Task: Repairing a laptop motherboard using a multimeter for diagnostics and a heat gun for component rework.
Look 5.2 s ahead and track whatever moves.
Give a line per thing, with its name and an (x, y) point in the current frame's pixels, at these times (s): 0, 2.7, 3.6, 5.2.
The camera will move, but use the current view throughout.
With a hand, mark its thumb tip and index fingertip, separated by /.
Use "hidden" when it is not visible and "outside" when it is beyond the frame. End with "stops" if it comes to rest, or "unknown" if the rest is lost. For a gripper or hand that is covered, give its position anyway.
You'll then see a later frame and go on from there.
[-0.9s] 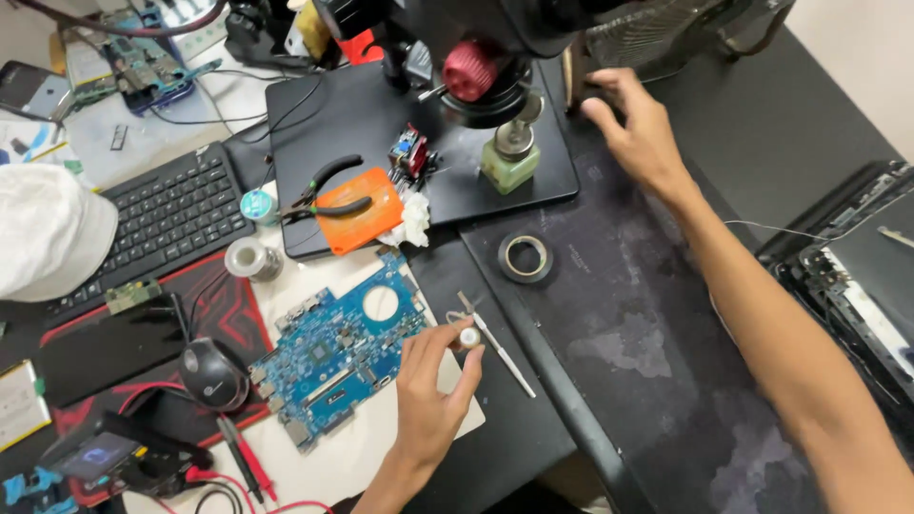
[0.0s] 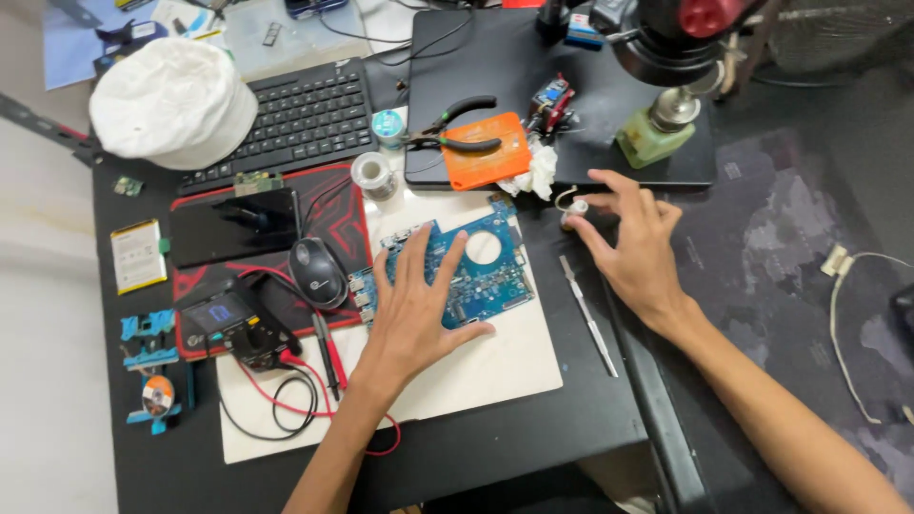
black and orange heat gun: hidden outside outside (596, 342)
left hand: (497, 330)/(463, 233) outside outside (566, 335)/(548, 301)
right hand: (569, 226)/(591, 176) (545, 332)/(538, 334) (557, 300)/(555, 294) outside

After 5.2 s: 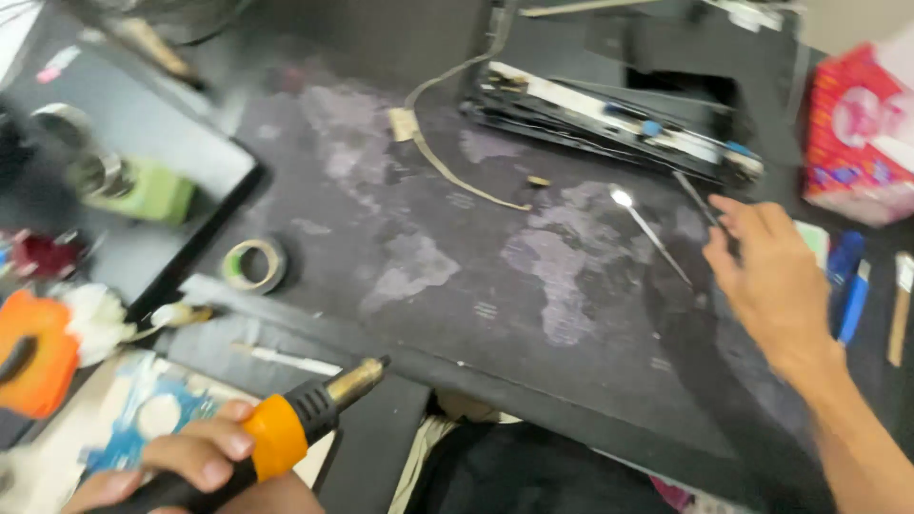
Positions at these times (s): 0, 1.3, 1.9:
black and orange heat gun: (236, 457) outside outside
dark metal tweezers: (706, 208) (261, 423) (285, 430)
left hand: outside/(133, 501) outside outside
right hand: (709, 235)/(713, 199) (273, 449)/(245, 438) (290, 449)/(267, 430)

